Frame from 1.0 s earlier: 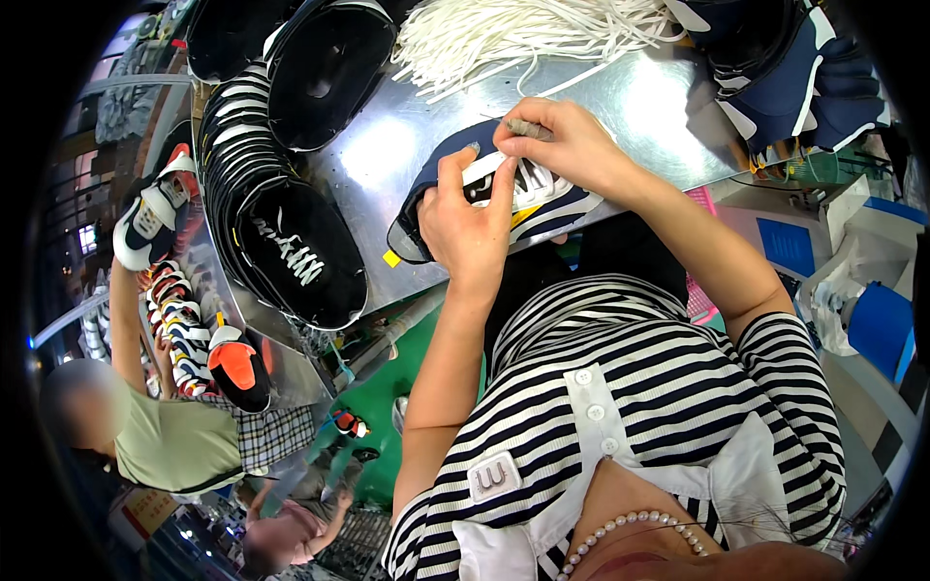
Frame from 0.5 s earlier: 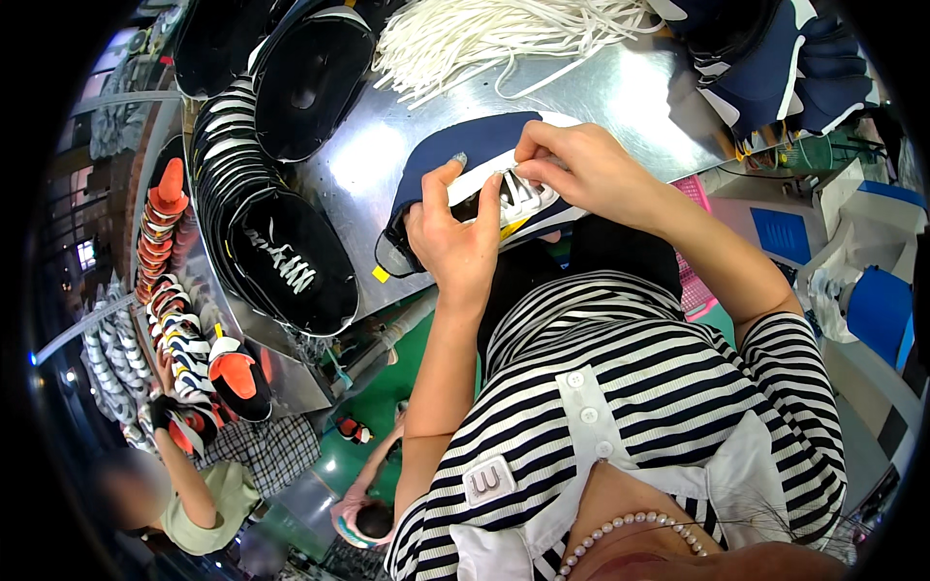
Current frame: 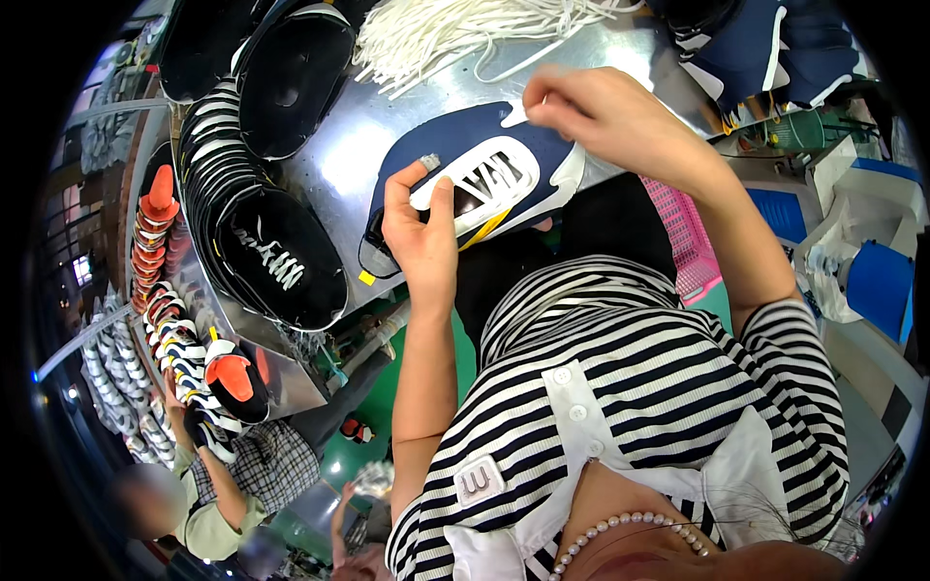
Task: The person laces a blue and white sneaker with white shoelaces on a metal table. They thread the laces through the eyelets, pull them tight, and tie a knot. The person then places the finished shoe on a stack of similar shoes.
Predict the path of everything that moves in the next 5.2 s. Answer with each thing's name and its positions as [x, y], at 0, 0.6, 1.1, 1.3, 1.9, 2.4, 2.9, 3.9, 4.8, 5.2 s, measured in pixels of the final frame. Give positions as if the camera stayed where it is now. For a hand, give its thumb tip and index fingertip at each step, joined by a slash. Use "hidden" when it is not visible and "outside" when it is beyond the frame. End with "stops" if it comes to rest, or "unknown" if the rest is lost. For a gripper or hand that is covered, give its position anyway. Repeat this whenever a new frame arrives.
blue and white sneaker upper: [477, 182] [480, 172] [487, 147] [481, 143] [478, 163] [476, 161] [476, 157] [483, 170] [500, 142] [301, 303]
white shoelace: [491, 177] [504, 169] [478, 182] [493, 148] [494, 152] [497, 150] [485, 142] [502, 160] [510, 164] hidden
small lacing hook tool: hidden [540, 106] [531, 166] [527, 193] [540, 163] [534, 185] [534, 149] [534, 88] [593, 112] [576, 98]
left hand: [453, 177]/[435, 161] [478, 179]/[443, 138] [455, 139]/[436, 125] [455, 136]/[432, 120] [487, 197]/[466, 177] [496, 190]/[465, 180] [501, 197]/[491, 176] [495, 204]/[468, 180] [446, 198]/[450, 168] [340, 286]/[308, 261]
right hand: [524, 123]/[525, 110] [511, 124]/[501, 108] [502, 254]/[496, 258] [511, 213]/[501, 201] [502, 179]/[507, 187] [521, 191]/[532, 180] [498, 181]/[514, 178] [534, 93]/[537, 86] [574, 113]/[566, 113] [554, 92]/[548, 73]

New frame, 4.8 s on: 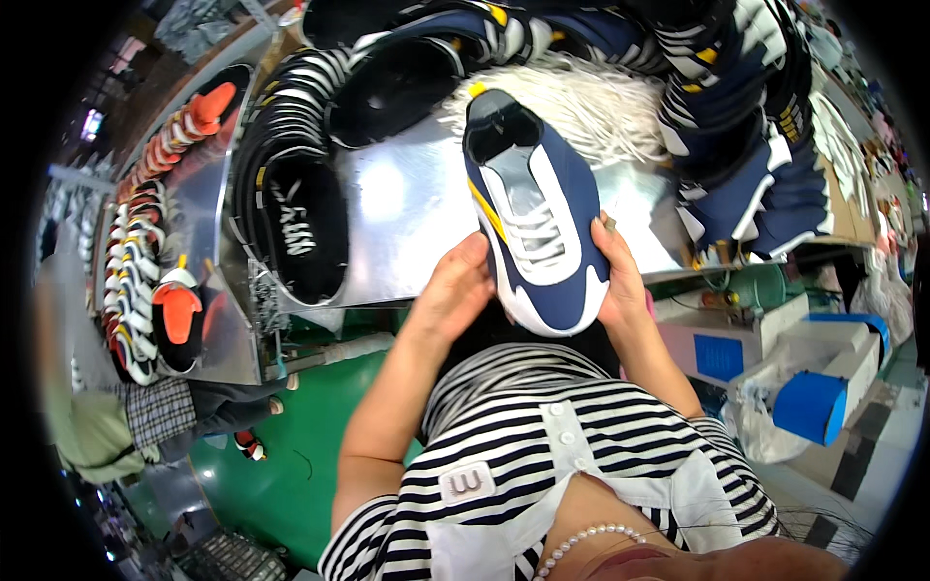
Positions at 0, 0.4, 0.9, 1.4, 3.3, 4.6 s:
blue and white sneaker upper: [535, 218] [309, 264] [322, 218] [323, 217] [297, 215] [681, 326]
white shoelace: [535, 237] hidden hidden hidden hidden [683, 331]
small lacing hook tool: [607, 222] [598, 209] [588, 196] stops
nested stack of sneaker uppers: [283, 167] [283, 167] [283, 167] [293, 146] [213, 140] [691, 396]
left hand: [483, 238]/[488, 221] [352, 269]/[337, 232] [369, 186]/[318, 184] [350, 191]/[314, 198] [288, 89]/[277, 99] [741, 423]/[718, 410]
right hand: [594, 219]/[587, 217] [579, 202]/[582, 186] [509, 124]/[500, 105] [282, 49]/[308, 29] [253, 19]/[254, 24] [711, 459]/[709, 459]

